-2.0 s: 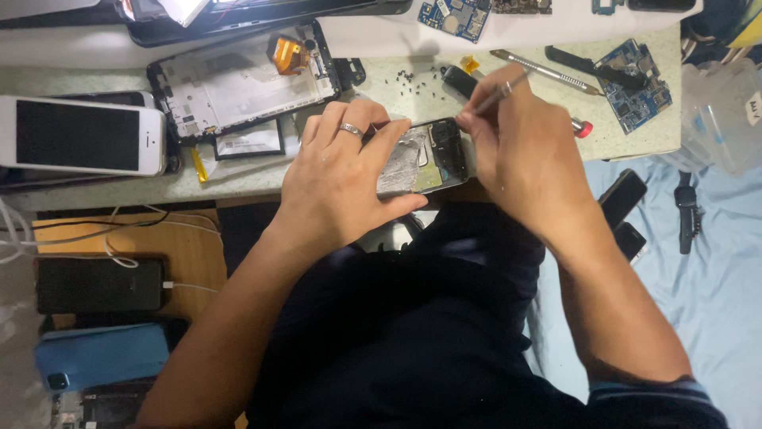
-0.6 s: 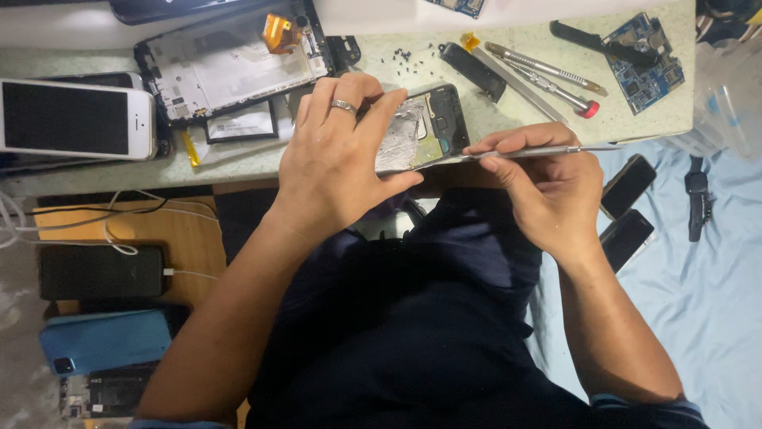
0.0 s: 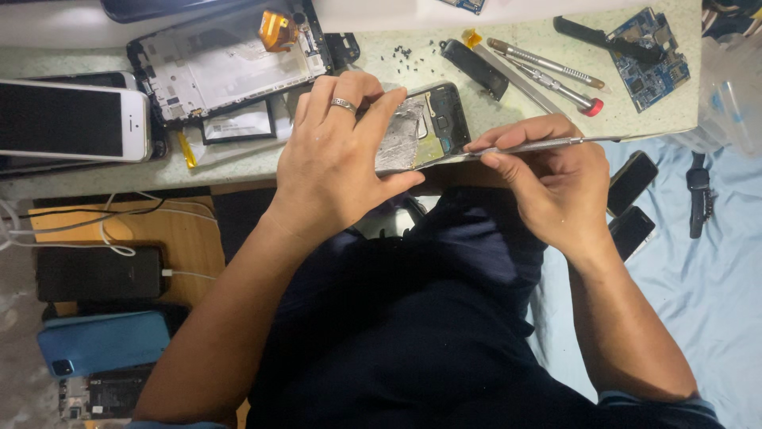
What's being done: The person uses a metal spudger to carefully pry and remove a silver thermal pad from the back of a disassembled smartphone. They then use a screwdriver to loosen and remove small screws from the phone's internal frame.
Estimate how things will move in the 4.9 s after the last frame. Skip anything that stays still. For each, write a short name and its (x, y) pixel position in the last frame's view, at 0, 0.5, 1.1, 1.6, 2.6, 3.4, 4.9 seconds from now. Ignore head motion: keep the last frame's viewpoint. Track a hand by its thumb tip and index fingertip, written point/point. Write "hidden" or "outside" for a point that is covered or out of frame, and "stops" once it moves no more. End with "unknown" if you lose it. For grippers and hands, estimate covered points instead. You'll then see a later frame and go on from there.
metal spudger: (524, 149) (526, 144) (519, 116) (520, 116) (519, 121) (560, 142) (543, 146)
right hand: (492, 155)/(504, 144) (492, 152)/(503, 139) (487, 133)/(496, 118) (488, 136)/(498, 117) (485, 136)/(495, 122) (518, 149)/(530, 140) (498, 135)/(517, 135)

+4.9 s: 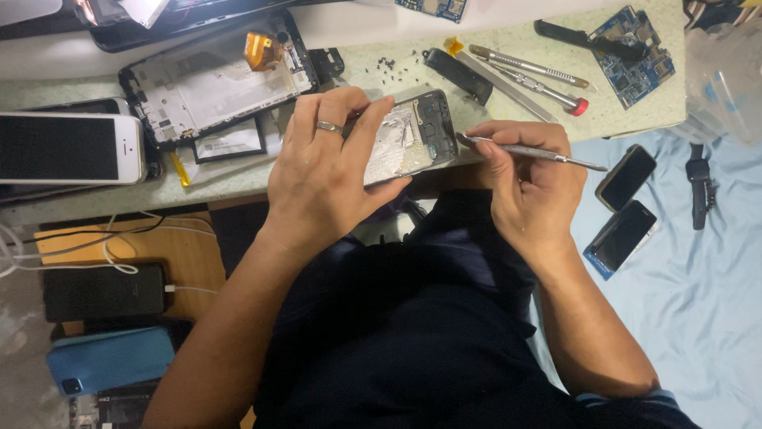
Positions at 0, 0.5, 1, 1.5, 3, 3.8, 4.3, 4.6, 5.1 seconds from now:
metal spudger: (531, 151) (520, 157) (477, 124) (516, 123) (514, 198) (487, 202) (475, 203) (470, 206) (466, 210)
right hand: (486, 142)/(504, 141) (475, 142)/(494, 141) (456, 130)/(460, 125) (482, 125)/(493, 122) (491, 185)/(483, 172) (462, 183)/(466, 172) (453, 187)/(460, 177) (450, 188)/(457, 180) (450, 190)/(457, 185)

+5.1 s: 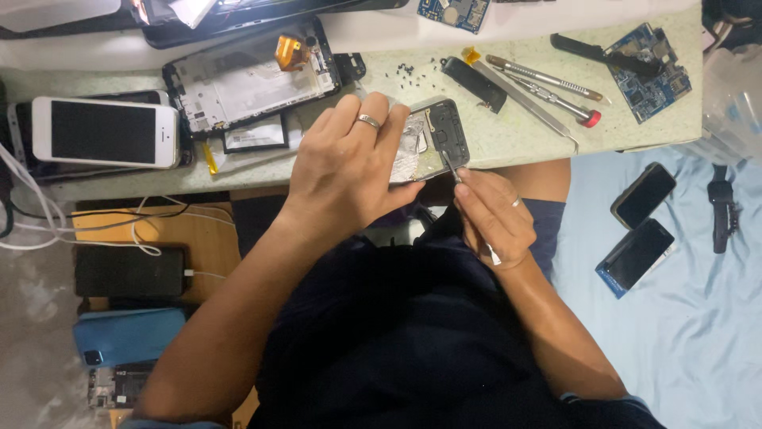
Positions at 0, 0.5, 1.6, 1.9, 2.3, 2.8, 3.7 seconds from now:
metal spudger: (470, 207) (468, 205) (470, 204) (468, 204) (468, 205) (533, 204) (577, 124)
left hand: (417, 186)/(395, 113) (413, 191)/(407, 107) (410, 180)/(402, 116) (410, 180)/(402, 111) (411, 177)/(409, 101) (409, 154)/(424, 106) (418, 160)/(432, 130)
right hand: (456, 188)/(462, 183) (453, 188)/(459, 183) (456, 186)/(460, 182) (455, 186)/(459, 182) (454, 185)/(459, 183) (515, 200)/(535, 175) (522, 133)/(529, 129)

